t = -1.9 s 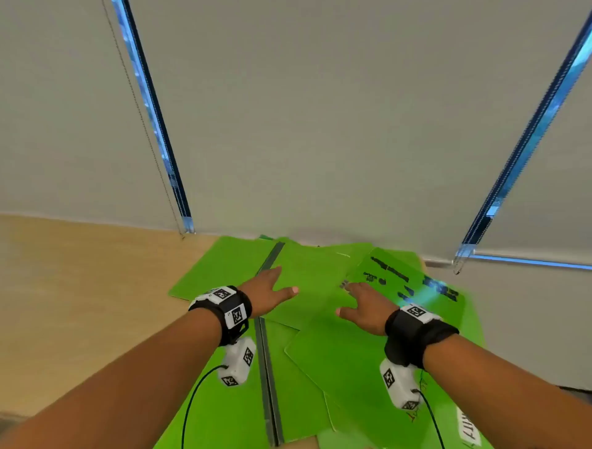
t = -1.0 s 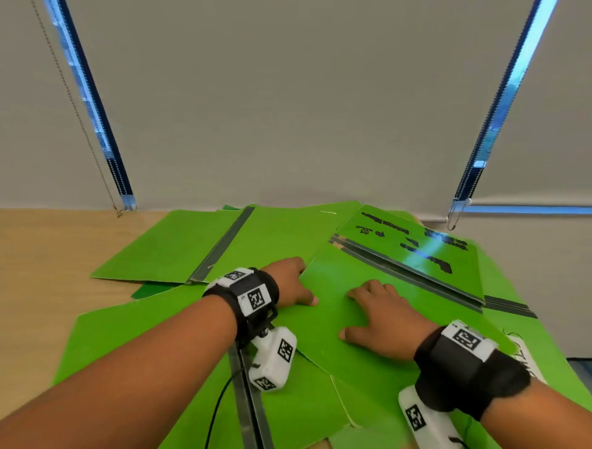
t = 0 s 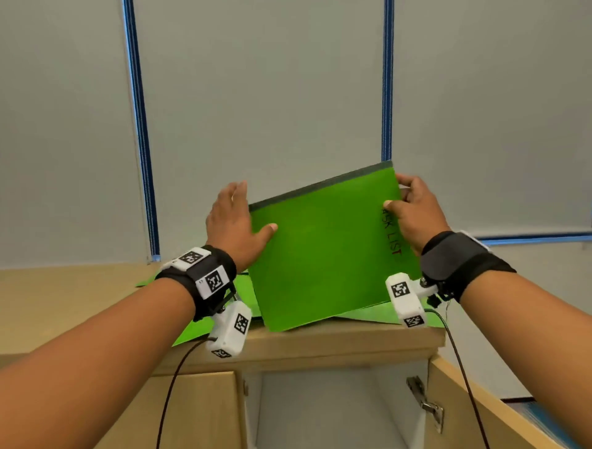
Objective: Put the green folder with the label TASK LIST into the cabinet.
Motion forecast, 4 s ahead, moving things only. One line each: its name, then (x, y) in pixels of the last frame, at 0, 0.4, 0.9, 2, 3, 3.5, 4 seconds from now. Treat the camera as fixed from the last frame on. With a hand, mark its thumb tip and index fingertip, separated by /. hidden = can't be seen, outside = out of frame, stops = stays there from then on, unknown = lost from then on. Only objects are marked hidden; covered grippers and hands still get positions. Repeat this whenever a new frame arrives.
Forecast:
green folder labeled TASK LIST: (328, 248) (330, 250) (306, 361) (299, 447) (287, 402) (278, 404) (278, 404)
left hand: (274, 224)/(241, 184) (292, 210)/(292, 217) (259, 324)/(255, 322) outside outside/(298, 430) (299, 397)/(294, 382) (276, 309)/(274, 297)
right hand: (387, 204)/(389, 179) (365, 186)/(384, 133) (363, 346)/(359, 325) (332, 448)/(336, 425) outside/(300, 417) (298, 391)/(293, 377) (290, 290)/(290, 287)

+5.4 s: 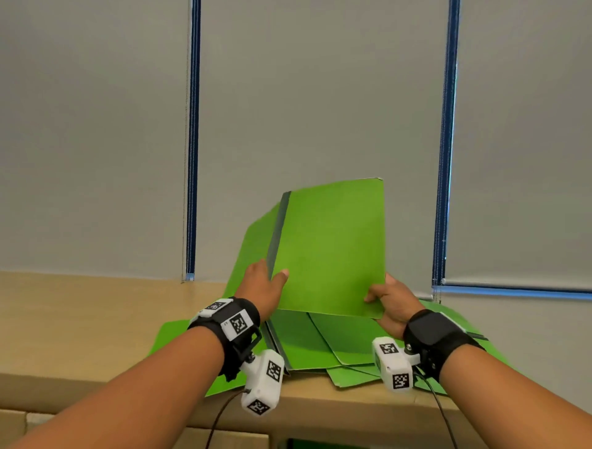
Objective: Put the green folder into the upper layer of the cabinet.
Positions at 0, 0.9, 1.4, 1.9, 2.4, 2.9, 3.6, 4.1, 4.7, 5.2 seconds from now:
plain green folder with gray spine: (319, 248) (359, 297) (362, 430) outside outside outside outside outside stops
plain green folder with gray spine: (352, 338) (352, 338) (352, 338) (352, 338) (352, 338) (352, 338) (352, 338) (352, 338) (352, 338) (372, 331)
left hand: (287, 269)/(273, 270) (285, 294)/(295, 293) (278, 425)/(287, 424) outside outside outside outside outside (360, 375)/(354, 336) (358, 361)/(349, 366)
right hand: (370, 303)/(357, 273) (426, 319)/(410, 289) outside/(412, 417) outside outside outside outside outside (390, 414)/(388, 401) (402, 371)/(398, 392)

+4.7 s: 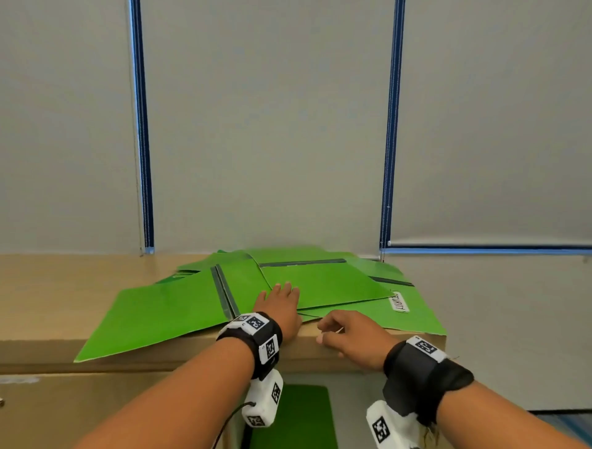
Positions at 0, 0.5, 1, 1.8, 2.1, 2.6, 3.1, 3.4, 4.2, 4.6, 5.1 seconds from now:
plain green folder with gray spine: (319, 280) (311, 278) (335, 262) (318, 268) (303, 371) outside (298, 436) (292, 429) (278, 415) (282, 421) (282, 421)
left hand: (299, 316)/(297, 286) (296, 303)/(290, 308) (299, 280)/(295, 276) (251, 257)/(250, 245) (238, 368)/(243, 369) outside outside outside outside outside/(295, 426) (306, 382)/(309, 361)
right hand: (317, 339)/(318, 331) (329, 306)/(328, 324) (348, 278)/(342, 263) (370, 276)/(369, 252) (359, 374)/(346, 349) outside/(346, 443) (347, 440)/(345, 416) (336, 431)/(334, 417) outside/(297, 440) outside/(299, 414) (306, 385)/(300, 368)

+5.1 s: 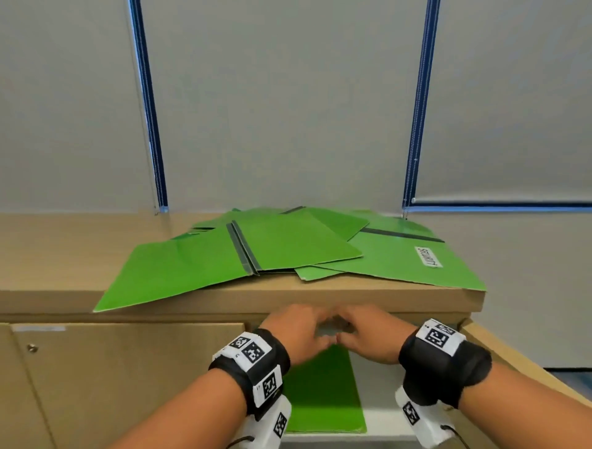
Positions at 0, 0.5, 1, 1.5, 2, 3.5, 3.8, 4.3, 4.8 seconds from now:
plain green folder with gray spine: (236, 250) (238, 250) (300, 223) (306, 182) (330, 187) (328, 378) (313, 374) (307, 374) (316, 370)
left hand: (333, 335)/(334, 315) (244, 279)/(240, 252) (234, 206)/(259, 157) (227, 203)/(239, 164) (251, 209)/(246, 191) outside/(323, 398) (311, 429)/(314, 399) (307, 430)/(306, 401) (319, 410)/(313, 381)
right hand: (333, 339)/(325, 322) (345, 265)/(347, 259) (333, 243)/(341, 236) (346, 205)/(337, 216) (381, 233)/(382, 210) (369, 388)/(365, 373) (347, 384)/(343, 374) (339, 401)/(343, 370) (335, 381)/(335, 361)

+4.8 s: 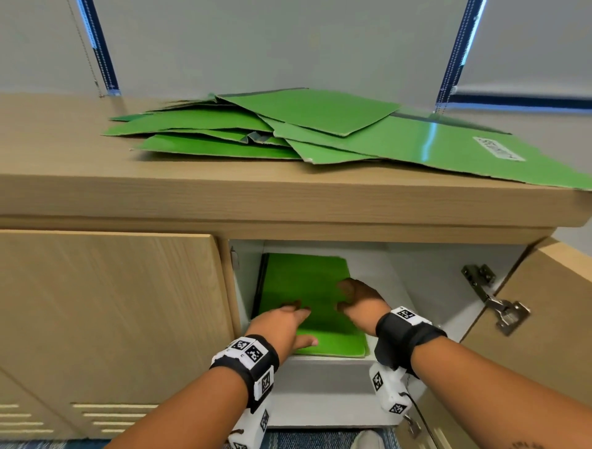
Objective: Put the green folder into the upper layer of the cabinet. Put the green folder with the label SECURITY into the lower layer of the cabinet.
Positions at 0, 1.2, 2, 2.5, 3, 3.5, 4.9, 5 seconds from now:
plain green folder with gray spine: (313, 108) (313, 108) (296, 101) (359, 48) outside (350, 142) (321, 304) (314, 301)
left hand: (318, 338)/(310, 305) (353, 167)/(343, 119) (359, 137)/(318, 162) outside outside (203, 181)/(206, 189) (295, 359)/(304, 326) (293, 354)/(301, 327)
right hand: (337, 305)/(338, 283) (406, 162)/(401, 162) (414, 107)/(396, 158) (480, 57)/outside outside (462, 178)/(451, 164) (360, 302)/(355, 298) (352, 306)/(352, 304)

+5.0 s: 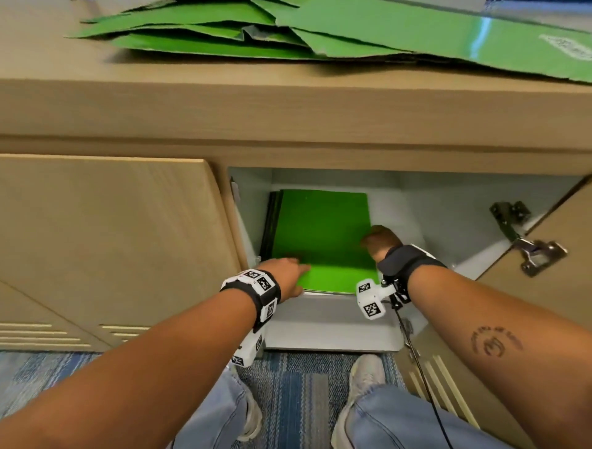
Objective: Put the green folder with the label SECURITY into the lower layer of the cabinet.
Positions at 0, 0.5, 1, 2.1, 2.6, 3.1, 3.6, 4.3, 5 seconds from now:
plain green folder with gray spine: (324, 239) (314, 236) (337, 256) stops
green folder labeled SECURITY: (444, 35) (444, 35) (444, 35) (444, 66) outside outside outside (326, 268) (316, 376)
left hand: (301, 289)/(309, 264) (294, 284)/(302, 266) (335, 242)/(334, 212) (409, 93)/(400, 70) outside unknown
right hand: (363, 245)/(363, 243) (352, 251)/(354, 234) (349, 220)/(341, 216) (495, 56)/(464, 123) outside unknown

